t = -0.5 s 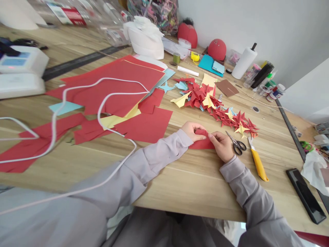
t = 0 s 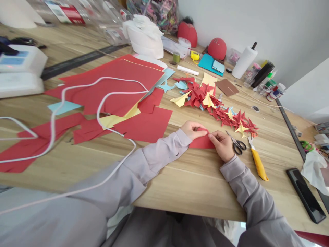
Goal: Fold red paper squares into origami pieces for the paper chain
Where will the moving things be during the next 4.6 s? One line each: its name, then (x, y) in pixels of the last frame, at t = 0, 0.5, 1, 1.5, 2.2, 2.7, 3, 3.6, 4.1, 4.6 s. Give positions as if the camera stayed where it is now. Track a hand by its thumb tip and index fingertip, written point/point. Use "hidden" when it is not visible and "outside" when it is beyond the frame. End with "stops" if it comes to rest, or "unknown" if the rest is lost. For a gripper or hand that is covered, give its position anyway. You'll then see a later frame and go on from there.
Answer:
right hand: (208, 135)/(209, 139) (208, 135)/(209, 139) (207, 135)/(210, 139) (209, 135)/(208, 130) (210, 135)/(210, 132) (211, 135)/(210, 133) (211, 136)/(210, 134) (210, 136)/(209, 135) (211, 134)/(207, 136) (209, 134)/(209, 137)

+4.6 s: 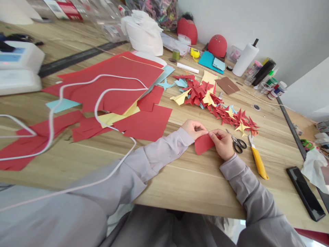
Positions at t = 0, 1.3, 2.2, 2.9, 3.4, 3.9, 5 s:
left hand: (210, 134)/(207, 133) (209, 134)/(207, 128) (214, 132)/(209, 124) (212, 128)/(209, 121) (213, 133)/(211, 125) (212, 134)/(208, 127) (211, 130)/(206, 125)
right hand: (209, 133)/(209, 136) (208, 134)/(209, 136) (210, 133)/(210, 134) (207, 133)/(210, 139) (207, 134)/(208, 140) (207, 135)/(213, 145) (207, 133)/(208, 136)

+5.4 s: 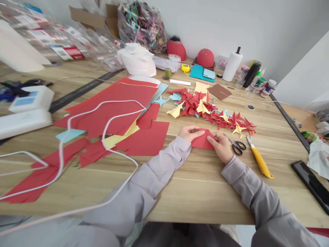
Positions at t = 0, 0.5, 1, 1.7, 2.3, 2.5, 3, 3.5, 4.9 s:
folded red paper square: (202, 140) (205, 140) (203, 140) (206, 143) (206, 141) (206, 142) (205, 143) (206, 149) (207, 151)
left hand: (206, 131)/(203, 129) (208, 136)/(205, 131) (204, 127)/(205, 133) (211, 137)/(209, 134) (209, 134)/(209, 133) (209, 136)/(208, 133) (209, 138)/(207, 135) (210, 142)/(209, 140) (212, 148)/(206, 147)

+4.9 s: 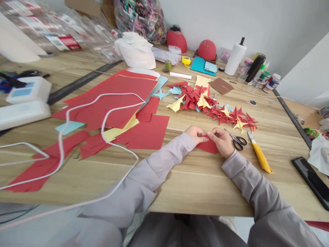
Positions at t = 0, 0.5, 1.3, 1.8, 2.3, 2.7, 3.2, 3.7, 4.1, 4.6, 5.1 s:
folded red paper square: (208, 145) (208, 146) (208, 143) (206, 140) (206, 140) (207, 142) (208, 146) (208, 143) (209, 140) (207, 137) (199, 137)
left hand: (213, 142)/(207, 141) (210, 142)/(206, 141) (212, 137)/(210, 136) (209, 133)/(207, 132) (210, 135)/(207, 134) (211, 138)/(207, 137) (212, 139)/(206, 140) (213, 138)/(208, 138) (209, 135)/(206, 134) (205, 127)/(200, 127) (197, 120)/(199, 123)
right hand: (207, 133)/(210, 138) (206, 134)/(208, 137) (209, 131)/(210, 136) (207, 133)/(208, 135) (207, 133)/(209, 136) (208, 132)/(209, 135) (205, 134)/(209, 139) (208, 132)/(211, 136) (212, 128)/(215, 133) (214, 127)/(214, 133) (209, 136)/(210, 142)

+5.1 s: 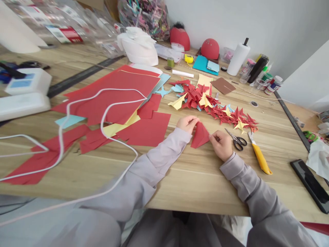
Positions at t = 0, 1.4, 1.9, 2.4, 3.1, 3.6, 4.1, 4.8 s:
folded red paper square: (200, 136) (205, 132) (206, 132) (207, 132) (209, 127) (209, 127) (208, 127) (211, 130)
left hand: (199, 119)/(200, 122) (211, 149)/(212, 139) (211, 148)/(212, 140) (212, 149)/(211, 141) (203, 137)/(205, 130) (203, 134)/(204, 130) (203, 132)/(204, 124) (204, 132)/(206, 130)
right hand: (210, 135)/(211, 141) (214, 139)/(210, 136) (213, 137)/(213, 133) (218, 136)/(217, 131) (210, 140)/(205, 131) (210, 139)/(206, 135) (210, 140)/(205, 132) (224, 130)/(219, 126)

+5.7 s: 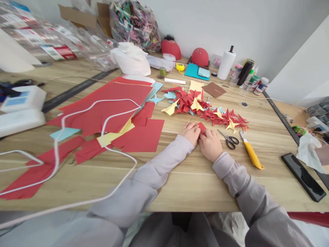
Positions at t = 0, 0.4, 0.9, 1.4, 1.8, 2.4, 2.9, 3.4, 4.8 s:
folded red paper square: (202, 128) (201, 129) (201, 130) (201, 129) (201, 130) (200, 132) (200, 132) (199, 136) (201, 140)
left hand: (197, 135)/(200, 132) (199, 137)/(199, 133) (196, 134)/(198, 132) (197, 137)/(200, 133) (197, 136)/(199, 131) (196, 137)/(198, 135) (198, 140)/(199, 136) stops
right hand: (200, 139)/(199, 136) (200, 141)/(199, 139) (199, 141)/(198, 136) (200, 140)/(197, 135) (199, 141)/(196, 138) (199, 146)/(195, 143) (199, 141)/(196, 135) (200, 135)/(197, 130) (201, 137)/(197, 134)

